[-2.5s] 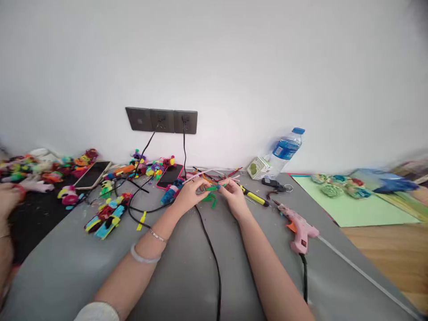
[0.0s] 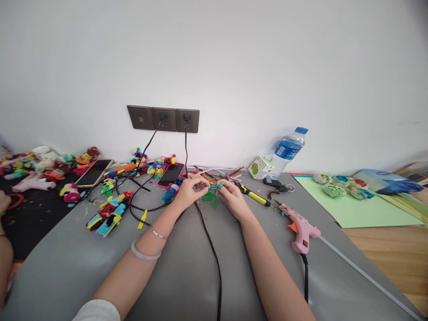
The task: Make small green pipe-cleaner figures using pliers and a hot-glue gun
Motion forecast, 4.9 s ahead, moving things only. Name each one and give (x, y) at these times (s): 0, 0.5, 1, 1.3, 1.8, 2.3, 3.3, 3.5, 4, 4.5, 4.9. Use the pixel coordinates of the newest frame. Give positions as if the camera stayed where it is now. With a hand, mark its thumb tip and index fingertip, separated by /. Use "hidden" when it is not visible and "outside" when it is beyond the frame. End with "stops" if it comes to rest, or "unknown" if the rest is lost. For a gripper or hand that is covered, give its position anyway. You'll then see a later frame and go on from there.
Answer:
short green pipe-cleaner piece: (214, 186) (215, 190) (216, 184) (212, 185) (213, 188) (215, 200) (215, 189) stops
left hand: (208, 187)/(209, 188) (211, 191)/(210, 190) (213, 198)/(213, 196) (214, 188)/(210, 189) (216, 191)/(214, 193) (218, 208)/(213, 209) (212, 192)/(211, 190) (210, 189)/(211, 189) (209, 186)/(210, 189) (209, 186)/(210, 189) (211, 188)/(214, 186)
right hand: (218, 185)/(216, 188) (218, 189)/(214, 190) (220, 186)/(221, 186) (216, 189)/(217, 189) (221, 188)/(220, 188) (216, 198)/(216, 198) (218, 187)/(218, 187) stops

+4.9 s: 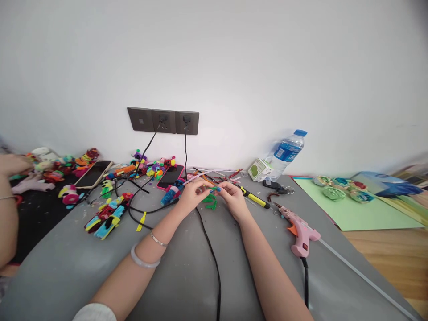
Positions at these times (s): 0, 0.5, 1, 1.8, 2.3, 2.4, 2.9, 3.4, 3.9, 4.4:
pink hot-glue gun: (301, 229) (301, 229) (301, 229) (301, 229) (301, 229) (301, 229) (299, 229) (270, 210) (254, 212) (254, 212)
right hand: (217, 187)/(217, 190) (216, 187)/(218, 191) (216, 188)/(216, 190) (218, 187)/(218, 189) (230, 184)/(230, 187) (246, 196)/(248, 201) (289, 236)/(303, 253) (256, 221)/(254, 220) (245, 223)/(241, 225) (246, 224)/(242, 228)

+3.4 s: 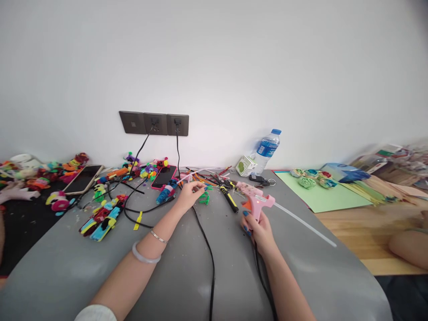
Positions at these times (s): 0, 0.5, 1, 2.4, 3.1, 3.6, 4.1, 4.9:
pink hot-glue gun: (255, 199) (241, 202) (242, 202) (242, 203) (255, 200) (306, 214) (299, 215) (288, 217)
right hand: (244, 209)/(243, 210) (235, 212)/(231, 215) (236, 212)/(233, 218) (236, 213)/(234, 220) (248, 210)/(241, 208) (298, 213)/(295, 222) unknown

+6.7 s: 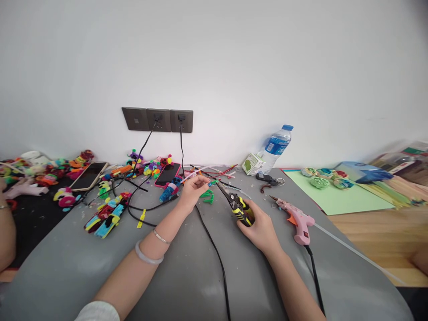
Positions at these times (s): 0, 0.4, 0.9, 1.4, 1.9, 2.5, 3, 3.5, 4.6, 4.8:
left hand: (211, 186)/(208, 183) (211, 186)/(208, 184) (212, 186)/(209, 184) (203, 177)/(204, 180) (211, 186)/(215, 185) (211, 187)/(213, 185) (209, 186)/(214, 188) (210, 187)/(215, 188) (211, 187)/(215, 188) (207, 185)/(215, 186)

